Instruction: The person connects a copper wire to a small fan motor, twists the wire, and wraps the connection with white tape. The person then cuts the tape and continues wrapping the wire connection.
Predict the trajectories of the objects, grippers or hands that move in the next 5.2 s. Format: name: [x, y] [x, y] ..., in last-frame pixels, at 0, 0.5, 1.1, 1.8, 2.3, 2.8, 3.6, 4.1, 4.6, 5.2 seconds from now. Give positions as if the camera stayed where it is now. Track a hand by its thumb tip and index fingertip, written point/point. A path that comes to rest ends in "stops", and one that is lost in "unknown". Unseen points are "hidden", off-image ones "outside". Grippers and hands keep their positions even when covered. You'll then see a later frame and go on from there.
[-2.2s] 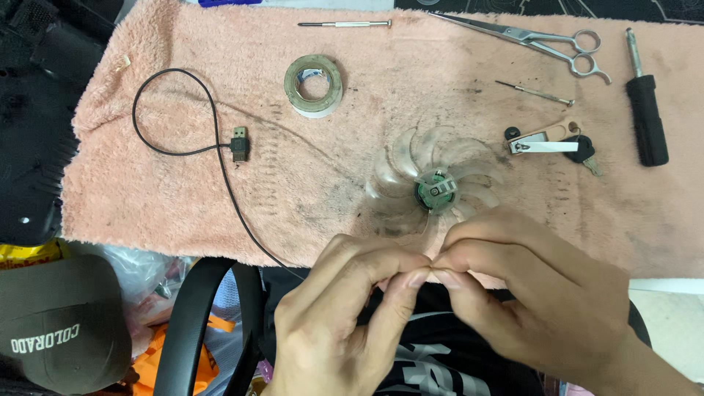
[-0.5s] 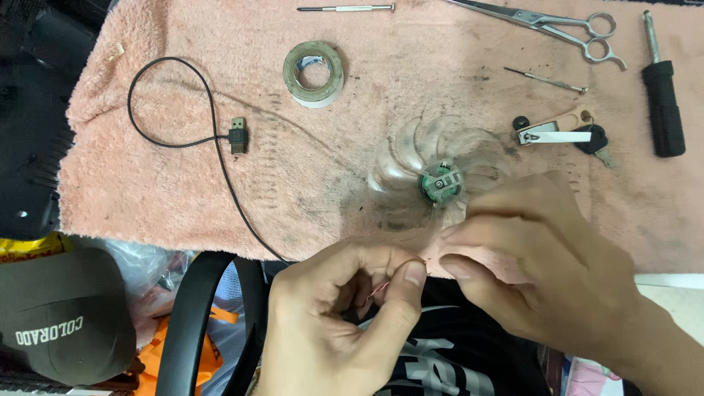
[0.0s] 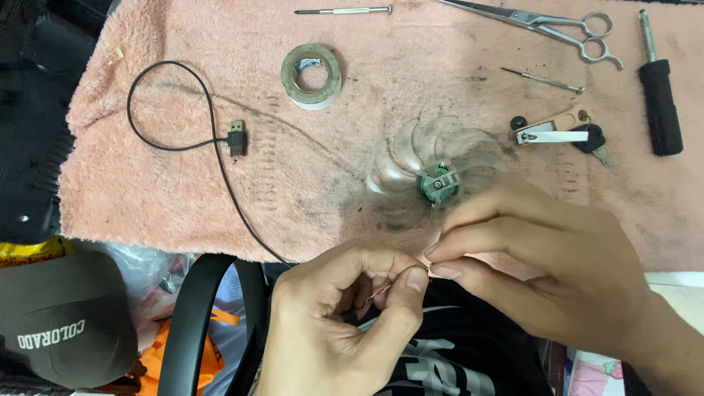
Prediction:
left hand: [417, 276]/[420, 291] [418, 268]/[424, 278] [403, 253]/[406, 245] [395, 244]/[396, 241] [412, 254]/[414, 257] [418, 251]/[417, 250] [401, 246]/[404, 245] [410, 248]/[410, 249] stops
right hand: [441, 264]/[431, 254] [436, 260]/[431, 253] [421, 257]/[421, 250] [464, 248]/[435, 242] [438, 259]/[443, 267] [449, 238]/[441, 260] [427, 245]/[429, 237] [443, 250]/[438, 245] [454, 237]/[439, 244] [453, 233]/[444, 239]

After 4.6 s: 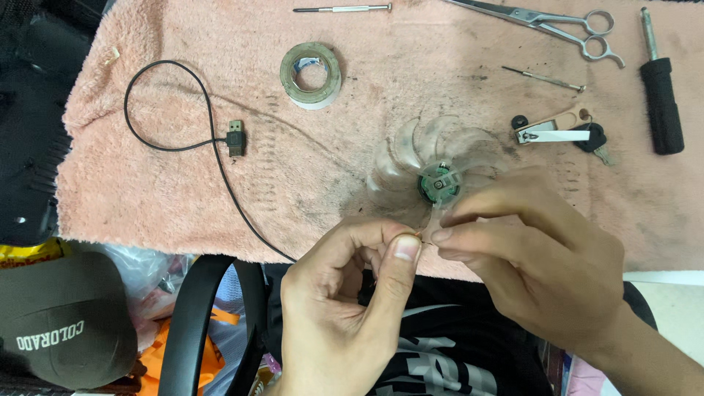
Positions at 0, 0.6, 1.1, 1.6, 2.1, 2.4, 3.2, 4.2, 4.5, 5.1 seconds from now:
left hand: [407, 244]/[412, 246] [412, 245]/[413, 249] [411, 244]/[415, 241] [410, 245]/[413, 245] [419, 248]/[418, 246] [419, 248]/[420, 244] [425, 255]/[430, 245] [426, 256]/[430, 250] [416, 255]/[418, 250] [413, 259]/[420, 257]
right hand: [454, 237]/[439, 244] [453, 232]/[444, 238] [458, 236]/[465, 211] [434, 236]/[448, 232] [439, 237]/[449, 238] [440, 236]/[448, 238] [448, 237]/[456, 236] [449, 247]/[459, 254] [432, 241]/[459, 230] [433, 262]/[444, 255]

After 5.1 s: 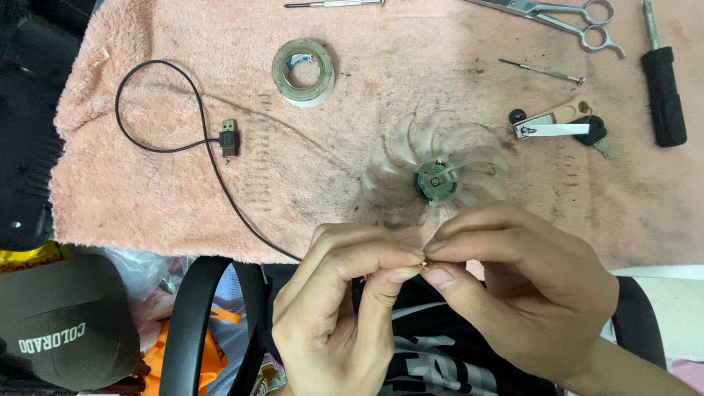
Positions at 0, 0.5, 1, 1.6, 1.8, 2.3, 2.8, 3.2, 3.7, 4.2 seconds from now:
black USB cable with bare copper wire ends: [230, 202] [231, 203] [231, 203] [233, 202] [234, 202] [232, 202] [231, 187] [234, 178] [232, 181] [227, 179]
left hand: [402, 259]/[411, 257] [410, 264]/[417, 261] [404, 254]/[409, 255] [416, 255]/[422, 252] [412, 249]/[412, 255] [421, 252]/[418, 246] [398, 217]/[399, 214] [429, 215]/[429, 217] [409, 217]/[404, 220] [408, 199]/[400, 201]
right hand: [426, 261]/[437, 254] [436, 264]/[442, 262] [435, 260]/[435, 243] [441, 248]/[441, 259] [432, 248]/[433, 216] [436, 239]/[438, 242] [446, 207]/[460, 197] [436, 212]/[443, 212] [430, 207]/[431, 204] [465, 176]/[471, 174]

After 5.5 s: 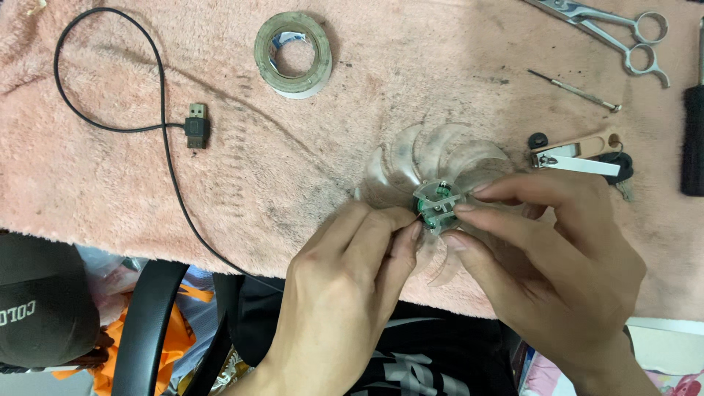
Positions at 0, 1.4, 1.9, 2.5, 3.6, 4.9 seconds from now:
black USB cable with bare copper wire ends: [178, 198] [181, 198] [181, 196] [180, 196] [181, 199] [156, 217]
small fan with clear blades and green motor: [438, 206] [440, 206] [442, 205] [443, 208] [448, 208] [419, 239]
left hand: [415, 234]/[416, 225] [420, 230]/[418, 226] [421, 229]/[420, 222] [427, 232]/[425, 222] [422, 228]/[430, 223] [365, 264]/[352, 225]
right hand: [449, 220]/[464, 211] [478, 201]/[462, 206] [490, 201]/[461, 207] [480, 220]/[438, 186] [469, 185]/[453, 209] [527, 241]/[536, 193]

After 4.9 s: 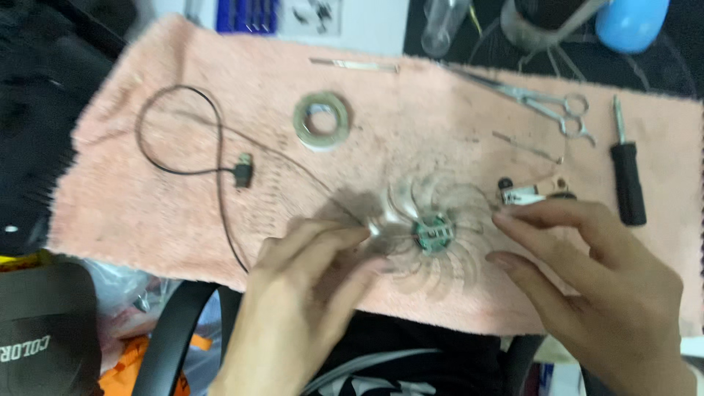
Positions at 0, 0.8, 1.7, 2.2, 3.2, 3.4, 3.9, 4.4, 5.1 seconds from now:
roll of white tape: [321, 120] [320, 118] [398, 294] [359, 302] [396, 299] [414, 310] [433, 327] [432, 329] [393, 356]
left hand: [380, 266]/[370, 238] [333, 159]/[313, 126] [356, 347]/[381, 317] [299, 360]/[323, 326] [343, 289]/[372, 285] [354, 343]/[371, 318] [366, 381]/[375, 363] [357, 385]/[381, 341] [329, 391]/[354, 357]
right hand: [500, 254]/[501, 216] [454, 264]/[450, 240] [416, 308]/[400, 252] [383, 320]/[385, 249] [377, 319]/[384, 277] [390, 324]/[411, 263] [424, 349]/[408, 295] [400, 334]/[389, 290] [358, 354]/[351, 323]

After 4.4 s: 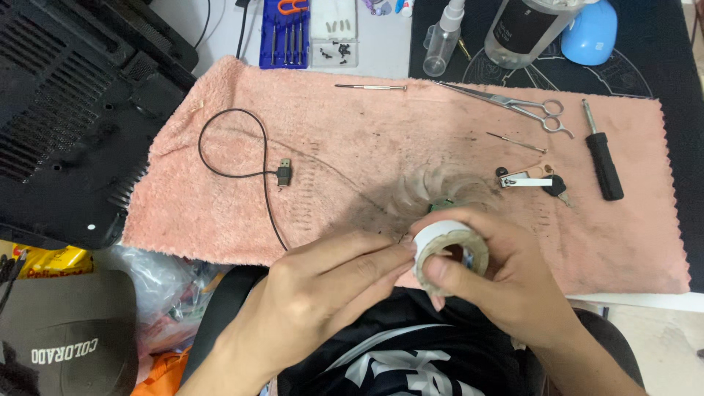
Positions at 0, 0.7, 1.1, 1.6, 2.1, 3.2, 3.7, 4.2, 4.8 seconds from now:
roll of white tape: [450, 256] [421, 291] [419, 292] [403, 305] [409, 302] [415, 290] [425, 292] [419, 305] [426, 301]
left hand: [399, 284]/[415, 250] [376, 304]/[392, 283] [371, 294]/[389, 277] [353, 313]/[376, 293] [360, 317]/[379, 291] [391, 304]/[374, 288] [377, 306]/[389, 283] [366, 322]/[384, 297] [386, 314]/[392, 298]
right hand: [425, 265]/[414, 237] [392, 293]/[384, 275] [397, 294]/[388, 269] [378, 312]/[375, 286] [382, 307]/[377, 289] [396, 289]/[391, 263] [401, 293]/[394, 264] [392, 308]/[383, 282] [397, 302]/[386, 279]

